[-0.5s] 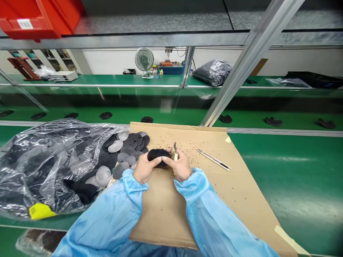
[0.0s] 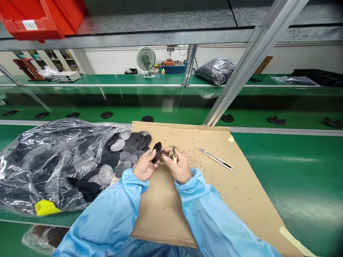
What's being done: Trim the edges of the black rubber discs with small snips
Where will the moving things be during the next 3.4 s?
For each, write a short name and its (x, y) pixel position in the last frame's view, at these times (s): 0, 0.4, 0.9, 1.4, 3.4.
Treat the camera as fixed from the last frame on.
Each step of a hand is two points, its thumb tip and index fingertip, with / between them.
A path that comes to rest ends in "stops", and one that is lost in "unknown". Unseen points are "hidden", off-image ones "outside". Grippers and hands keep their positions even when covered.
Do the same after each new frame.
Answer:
small metal snips: (174, 155) (172, 159) (189, 149) (193, 147) (195, 153)
curved black rubber piece: (157, 152) (159, 156) (153, 152) (169, 115) (163, 120)
left hand: (159, 151)/(158, 151) (160, 153)/(163, 154) (162, 151)/(157, 146) (180, 119)/(179, 110) (171, 152)/(169, 148)
right hand: (164, 156)/(164, 151) (166, 156)/(163, 155) (181, 147)/(180, 146) (189, 144)/(188, 143) (191, 153)/(192, 151)

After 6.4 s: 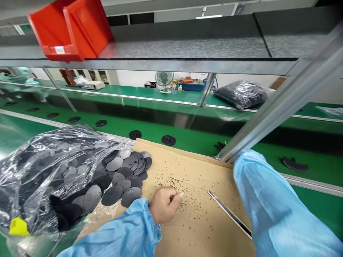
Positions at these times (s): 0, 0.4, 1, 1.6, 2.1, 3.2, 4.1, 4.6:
small metal snips: hidden (261, 143) (200, 202) (179, 201) (175, 202) (172, 207) (173, 200) (167, 202)
curved black rubber piece: (220, 146) (208, 156) (187, 172) (163, 173) (157, 176) (155, 179) (157, 172) (160, 180)

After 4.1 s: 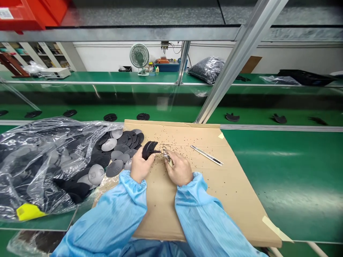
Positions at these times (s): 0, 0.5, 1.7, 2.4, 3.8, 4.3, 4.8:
small metal snips: (167, 157) (163, 160) (183, 152) (174, 160) hidden hidden (174, 151)
curved black rubber piece: (150, 149) (154, 155) (149, 149) (160, 156) hidden hidden (158, 155)
right hand: (167, 160)/(164, 152) (166, 164)/(162, 155) (174, 152)/(175, 146) (167, 157)/(166, 156) unknown

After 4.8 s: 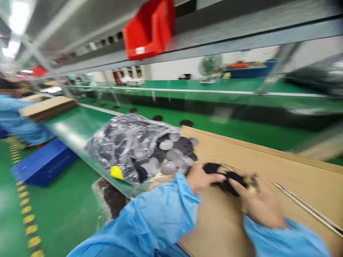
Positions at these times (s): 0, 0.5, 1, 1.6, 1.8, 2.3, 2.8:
small metal snips: (252, 183) (253, 188) (250, 188) (249, 187) (256, 188) (247, 189) (238, 191)
left hand: (230, 182)/(225, 174) (235, 189)/(232, 176) (236, 190)/(234, 177) (236, 189)/(231, 180) (235, 191)/(229, 181) (223, 175)/(221, 173) (225, 177)/(223, 175)
right hand: (230, 181)/(235, 177) (233, 182)/(236, 179) (231, 180)/(235, 180) (230, 183)/(234, 179) (230, 184)/(239, 182) (233, 183)/(231, 178) (232, 186)/(226, 182)

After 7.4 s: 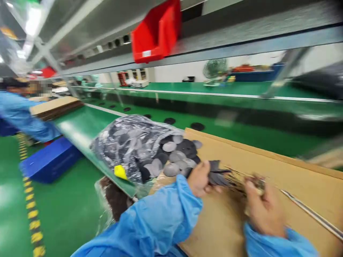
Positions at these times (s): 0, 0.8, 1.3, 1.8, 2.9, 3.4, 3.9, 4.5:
small metal snips: (259, 186) (245, 188) (236, 186) (241, 190) hidden (228, 190) (223, 189) (221, 189)
curved black rubber piece: (218, 173) (220, 175) (218, 171) (214, 169) (214, 167) (208, 172) (213, 177) (214, 178)
left hand: (209, 158)/(219, 164) (216, 166)/(216, 166) (220, 172)/(213, 165) (222, 173)/(210, 159) (213, 164)/(209, 159) (213, 166)/(214, 164) (219, 171)/(217, 167) (220, 173)/(219, 169)
right hand: (248, 183)/(249, 174) (238, 188)/(239, 178) (233, 189)/(232, 180) (236, 189)/(231, 185) unknown

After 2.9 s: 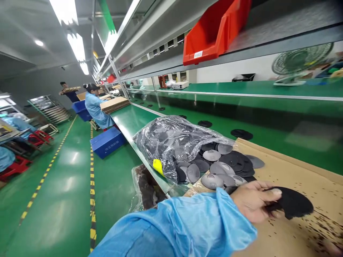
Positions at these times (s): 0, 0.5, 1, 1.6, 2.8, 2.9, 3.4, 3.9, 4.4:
small metal snips: hidden (320, 247) (306, 241) (301, 239) outside (302, 201) (301, 188) outside outside
curved black rubber piece: (289, 202) (277, 206) (287, 216) (289, 217) outside outside (319, 241) (284, 198) (305, 220)
black rubber disc: hidden hidden hidden hidden hidden hidden (270, 186) outside (324, 228)
left hand: (288, 197)/(279, 189) (289, 200)/(289, 198) (300, 211)/(296, 205) (304, 215)/(299, 209) outside outside (322, 251)/(334, 251) (308, 210)/(295, 204) (333, 235)/(321, 218)

